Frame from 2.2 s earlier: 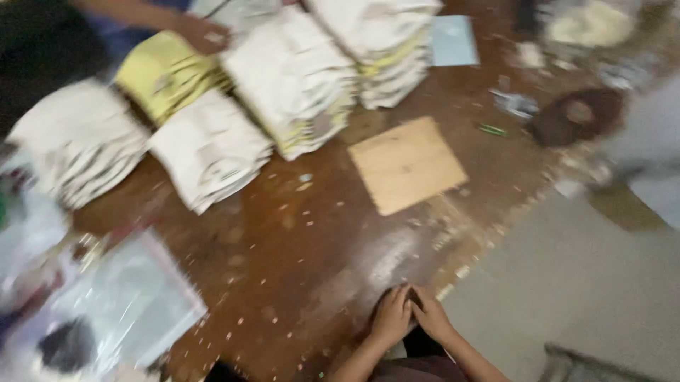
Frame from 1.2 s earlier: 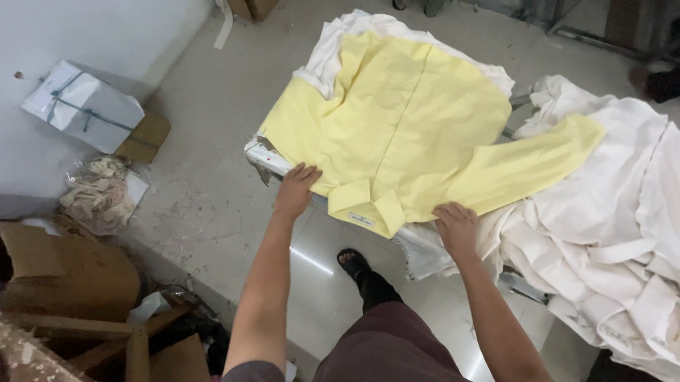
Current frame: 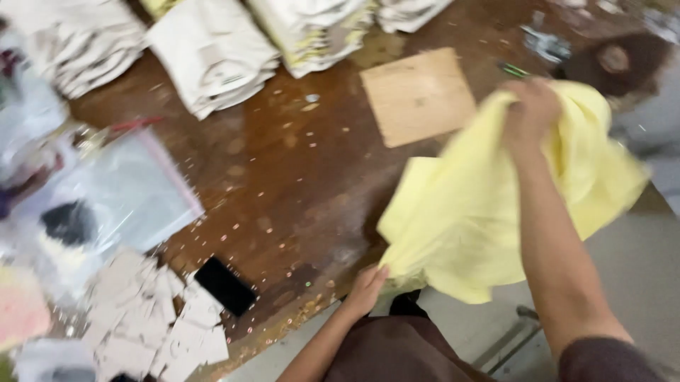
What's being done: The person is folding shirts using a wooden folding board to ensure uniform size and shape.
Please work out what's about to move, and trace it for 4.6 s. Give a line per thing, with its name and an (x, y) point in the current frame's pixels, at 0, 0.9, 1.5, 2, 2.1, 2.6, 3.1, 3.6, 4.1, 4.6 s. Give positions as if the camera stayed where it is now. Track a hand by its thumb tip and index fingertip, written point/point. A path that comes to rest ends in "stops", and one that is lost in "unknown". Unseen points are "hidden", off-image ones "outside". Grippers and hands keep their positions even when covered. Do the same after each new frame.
yellow long-sleeved shirt: (494, 202) (375, 142) (374, 137) (342, 173) (346, 174) (361, 167) (392, 180) (379, 150) (355, 138) (360, 125)
wooden folding board: (419, 97) (419, 97) (449, 56) (425, 52) (353, 158) (300, 220) (284, 216) stops
left hand: (386, 266)/(392, 278) (306, 148)/(291, 144) (369, 146)/(361, 130) (301, 267)/(293, 256) (269, 276)/(266, 267) (278, 299)/(268, 296) (358, 315)/(356, 313) (287, 258)/(265, 253) (310, 242)/(319, 238) (315, 232)/(305, 225)
right hand: (509, 109)/(503, 90) (437, 89)/(443, 79) (482, 11)/(496, 20) (455, 70)/(450, 63) (391, 131)/(392, 123) (382, 213)/(378, 197) (474, 216)/(469, 216) (437, 173)/(443, 158) (352, 283)/(337, 259) (428, 113)/(432, 109)

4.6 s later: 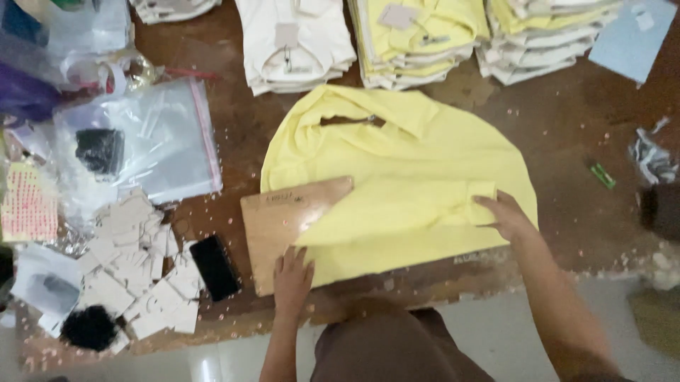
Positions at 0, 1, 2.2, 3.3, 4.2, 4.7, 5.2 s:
yellow long-sleeved shirt: (398, 186) (395, 204) (375, 226) (391, 216) (312, 247) (294, 251) (317, 264)
wooden folding board: (287, 223) (287, 223) (287, 223) (287, 223) (287, 223) (287, 223) (390, 260)
left hand: (312, 264)/(305, 252) (293, 248)/(295, 239) (296, 271)/(279, 254) (495, 249)/(495, 238) (295, 286)/(297, 281) (275, 291)/(276, 293) (345, 314)/(334, 304)
right hand: (477, 194)/(483, 188) (502, 208)/(497, 195) (297, 207)/(297, 187) (478, 169)/(471, 169) (273, 243)/(271, 241) (292, 211)/(288, 193) (351, 230)/(341, 230)

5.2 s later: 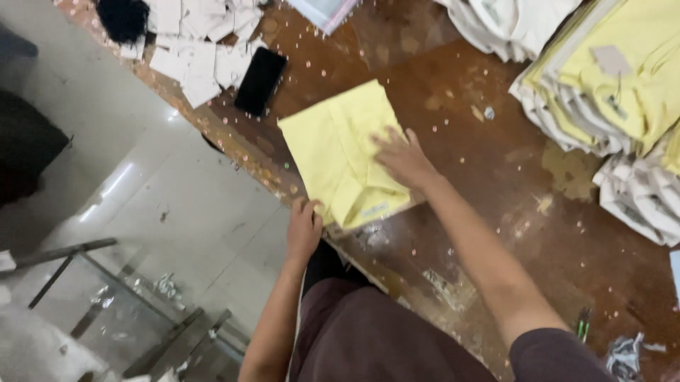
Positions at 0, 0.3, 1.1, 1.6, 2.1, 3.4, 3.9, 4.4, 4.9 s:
yellow long-sleeved shirt: (343, 154) (358, 156) (340, 136) (303, 70) (302, 68) (329, 94) (323, 92) (325, 95) (324, 98)
wooden folding board: (377, 220) (383, 206) (481, 240) stops
paper hang tag with black string: hidden hidden hidden (184, 62) (298, 120) (354, 176) (326, 192) stops
left hand: (316, 212)/(315, 198) (327, 206)/(311, 195) (302, 176)/(299, 173) (192, 76)/(178, 56) (283, 113)/(284, 114) (330, 146)/(335, 146) (320, 127)/(322, 116) (328, 162)/(340, 141) (328, 162)/(340, 141)
right hand: (389, 162)/(381, 155) (391, 213)/(391, 214) (334, 171)/(347, 149) (279, 111)/(294, 88) (283, 125)/(293, 110) (334, 161)/(332, 159) (349, 182)/(349, 170) (343, 192)/(342, 186) (337, 171)/(337, 166)

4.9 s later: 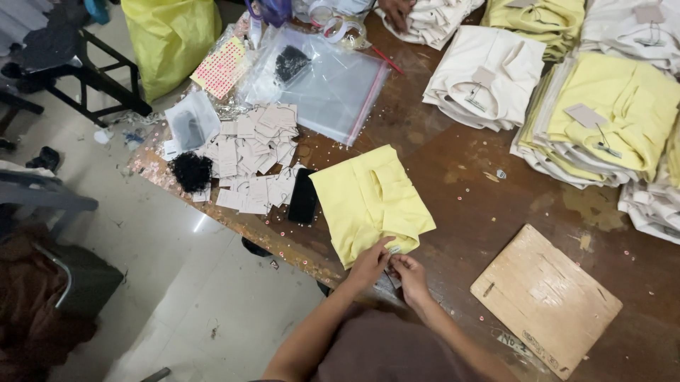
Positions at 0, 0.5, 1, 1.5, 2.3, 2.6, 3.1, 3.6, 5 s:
yellow long-sleeved shirt: (372, 205) (372, 204) (372, 205) (373, 201) (367, 205) (430, 226) (632, 92) (609, 114) (609, 114)
paper hang tag with black string: (393, 279) (394, 273) (392, 275) (395, 268) (373, 220) (440, 234) (658, 98) (640, 112) (640, 112)
left hand: (388, 256)/(393, 236) (386, 255)/(392, 237) (390, 256)/(391, 237) (375, 248)/(371, 237) (365, 226)/(342, 217) (437, 233)/(426, 221) (650, 86)/(608, 68) (506, 291)/(511, 276) outside
right hand: (393, 260)/(391, 256) (395, 255)/(393, 251) (393, 256)/(391, 252) (401, 257)/(407, 254) (396, 183)/(418, 179) (472, 205)/(468, 205) outside (515, 291)/(531, 281) outside

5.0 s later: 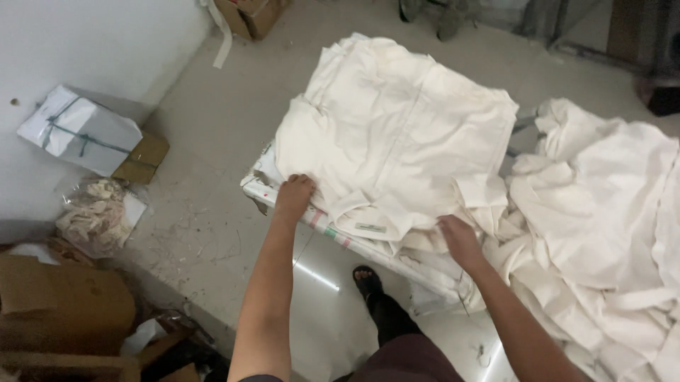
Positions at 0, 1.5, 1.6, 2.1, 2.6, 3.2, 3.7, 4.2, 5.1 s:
white long-sleeved shirt: (393, 143) outside outside outside outside outside outside outside outside
left hand: (313, 190)/(312, 188) outside outside outside outside outside outside outside outside
right hand: (444, 224)/(442, 222) outside/(336, 380) (306, 369)/(306, 362) outside outside outside outside outside outside

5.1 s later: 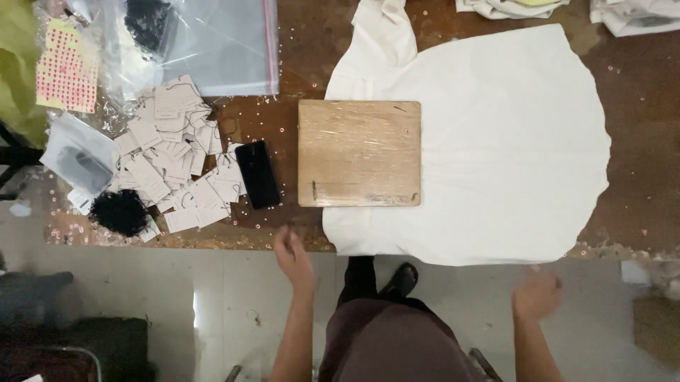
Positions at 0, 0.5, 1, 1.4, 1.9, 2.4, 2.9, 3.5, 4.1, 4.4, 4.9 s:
white long-sleeved shirt: (467, 149) (473, 162) (471, 138) (466, 122) (482, 109) (474, 110) (464, 124) (463, 153) (456, 144) (460, 153) (460, 157)
left hand: (291, 236)/(285, 227) (363, 283)/(349, 267) (322, 186)/(308, 170) (326, 208)/(306, 200) (390, 167)/(390, 167) (366, 136)/(360, 142) (365, 42)/(358, 49) (362, 140)/(358, 132) (350, 151)/(355, 159) (371, 149)/(358, 139) (439, 169)/(434, 151)
right hand: (539, 269)/(549, 274) (522, 263)/(518, 267) (518, 203)/(525, 189) (371, 247)/(369, 220) (394, 167)/(390, 152) (578, 116)/(555, 98) (553, 62)/(552, 55) (403, 51)/(434, 38) (408, 218)/(400, 226) (399, 93)/(424, 64) (477, 135)/(472, 115)

